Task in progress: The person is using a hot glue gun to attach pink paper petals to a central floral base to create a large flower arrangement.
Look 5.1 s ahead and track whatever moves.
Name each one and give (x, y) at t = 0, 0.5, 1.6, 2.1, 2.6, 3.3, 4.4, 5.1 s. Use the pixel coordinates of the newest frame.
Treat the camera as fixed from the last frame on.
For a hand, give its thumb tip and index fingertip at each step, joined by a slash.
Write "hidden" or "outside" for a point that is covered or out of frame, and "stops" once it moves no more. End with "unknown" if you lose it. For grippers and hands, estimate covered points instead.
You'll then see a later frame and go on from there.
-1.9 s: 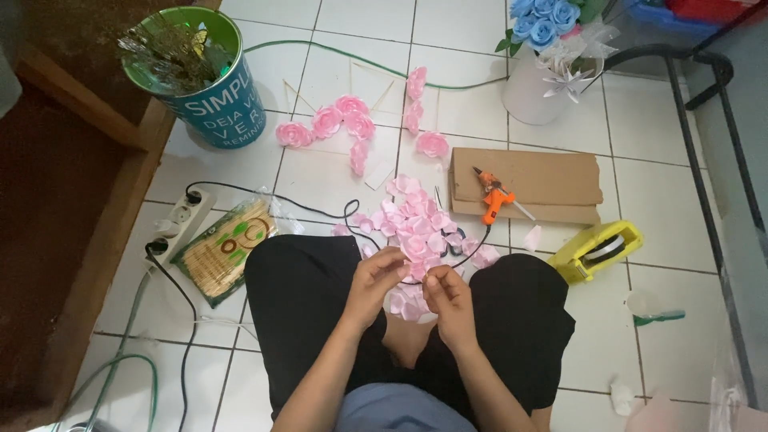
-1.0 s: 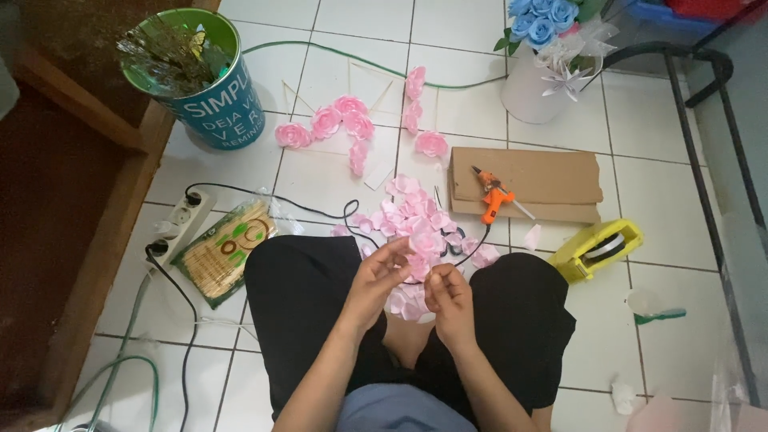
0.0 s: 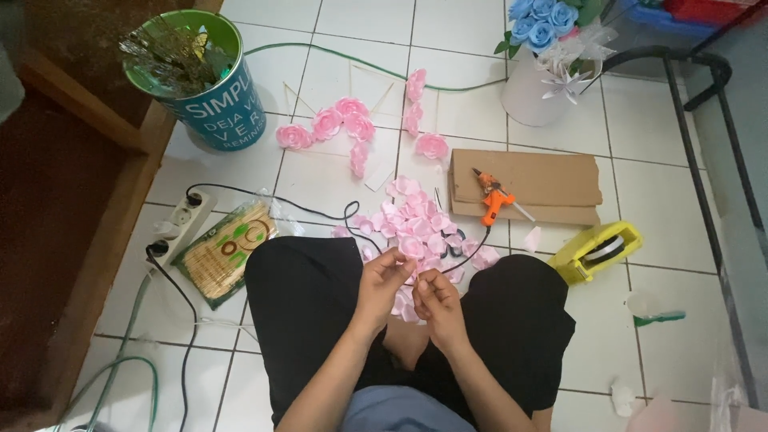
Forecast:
pink rose on a wooden stick: (412, 250) (423, 257) (427, 259) (427, 260) (419, 262) (412, 251) (421, 261) (423, 258)
left hand: (414, 263)/(412, 265) (404, 266)/(405, 272) (385, 250)/(412, 261) (387, 246)/(395, 264) (396, 250)/(402, 281) (414, 263)/(411, 271) (407, 261)/(412, 286) (399, 252)/(409, 274)
right hand: (421, 280)/(418, 287) (438, 271)/(433, 277) (440, 271)/(429, 282) (441, 271)/(431, 282) (436, 273)/(425, 285) (423, 279)/(416, 292) (433, 279)/(424, 289) (434, 276)/(424, 289)

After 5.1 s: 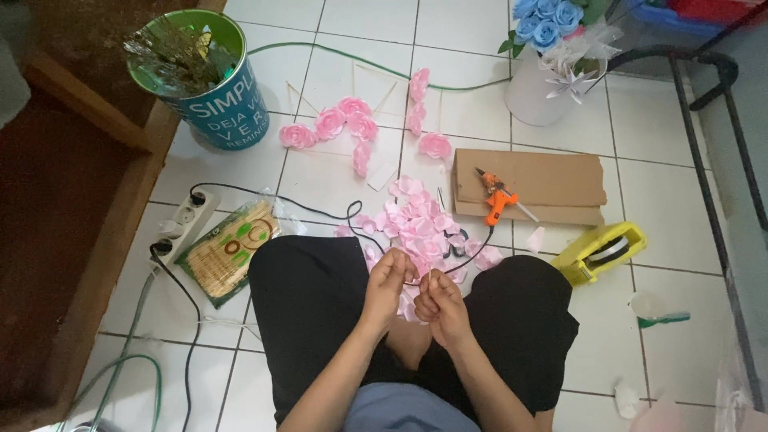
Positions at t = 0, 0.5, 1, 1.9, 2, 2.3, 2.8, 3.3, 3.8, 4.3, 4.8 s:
pink rose on a wooden stick: (424, 258) (419, 263) (424, 257) (422, 254) (423, 253) (416, 253) (410, 257) (433, 249) (425, 252) (440, 244) (444, 232)
left hand: (399, 252)/(409, 274) (390, 250)/(397, 292) (407, 259)/(415, 269) (418, 263)/(422, 261) (421, 266)/(423, 261) (417, 270)/(419, 268) (417, 268)/(421, 269) (400, 255)/(404, 267) (414, 261)/(415, 271) (416, 261)/(417, 268) (420, 265)/(436, 267)
right hand: (434, 276)/(424, 289) (433, 277)/(425, 289) (435, 276)/(425, 289) (434, 275)/(422, 288) (433, 275)/(422, 288) (424, 280)/(414, 293) (421, 283)/(412, 297) (439, 277)/(427, 289) (428, 277)/(418, 283) (427, 277)/(422, 275) (411, 277)/(416, 256)

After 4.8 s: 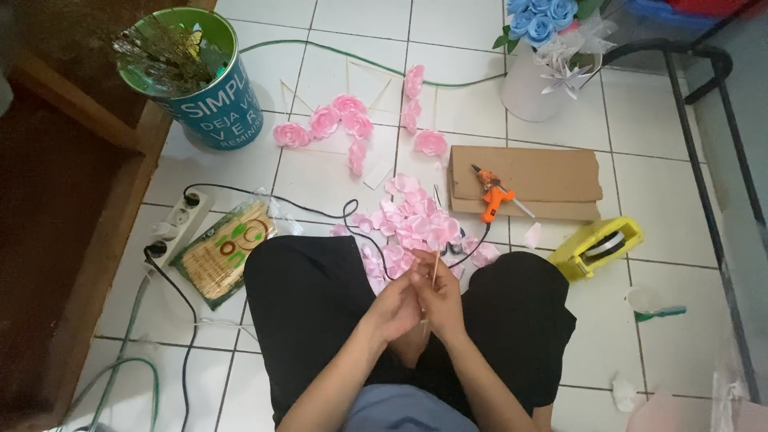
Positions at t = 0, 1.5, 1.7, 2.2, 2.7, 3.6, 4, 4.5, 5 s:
pink rose on a wooden stick: (440, 229) (439, 232) (431, 230) (427, 243) (406, 253) (369, 242) (365, 242) (379, 247) (380, 239)
pink petal: hidden hidden hidden hidden hidden hidden hidden (443, 220) (409, 235)
left hand: (417, 263)/(433, 264) (421, 274)/(434, 265) (418, 276)/(426, 273) (411, 258)/(414, 236) (411, 269)/(413, 265) (376, 246)/(379, 246) (370, 244)/(371, 244) (386, 253)/(391, 243) (410, 236)/(402, 230)
right hand: (408, 275)/(413, 254) (425, 267)/(415, 284) (410, 272)/(408, 272) (437, 265)/(412, 269) (419, 275)/(414, 286) (416, 268)/(416, 266) (448, 232)/(448, 215) (444, 220)/(441, 220) (416, 248)/(417, 244)

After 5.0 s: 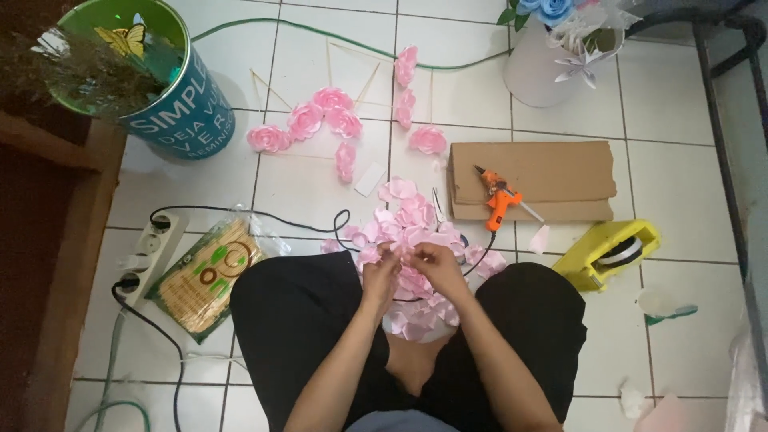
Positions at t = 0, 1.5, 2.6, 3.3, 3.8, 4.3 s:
pink rose on a wooden stick: (370, 256) (383, 289) (383, 302) (372, 287) (387, 289) (398, 285)
orange hot glue gun: (503, 197) (482, 325) (462, 336) (475, 284) (510, 221) (510, 221)
pink petal: (402, 250) (412, 277) (405, 283) (399, 272) (410, 274) (414, 274)
left hand: (402, 251)/(394, 244) (415, 289)/(415, 271) (399, 297)/(410, 273) (391, 290)/(395, 262) (405, 289)/(409, 260) (416, 291)/(411, 256)
right hand: (409, 263)/(411, 259) (467, 327)/(477, 321) (450, 329)/(465, 330) (467, 291)/(477, 289) (422, 301)/(417, 289) (400, 304)/(408, 304)

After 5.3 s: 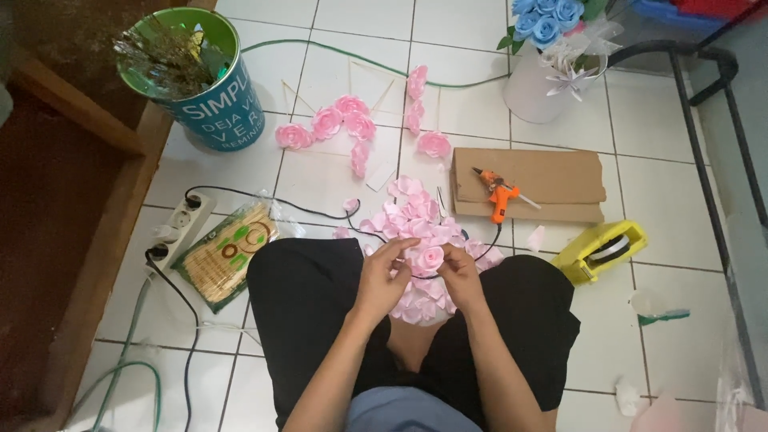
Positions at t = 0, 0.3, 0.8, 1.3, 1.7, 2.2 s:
left hand: (406, 268)/(421, 240) (408, 272)/(422, 240) (415, 266)/(410, 240) (416, 263)/(420, 254) (421, 270)/(427, 261) (419, 267)/(428, 265)
right hand: (432, 260)/(432, 261) (432, 262)/(431, 261) (434, 256)/(436, 260) (424, 263)/(425, 268) (426, 264)/(426, 269) (421, 266)/(418, 276)

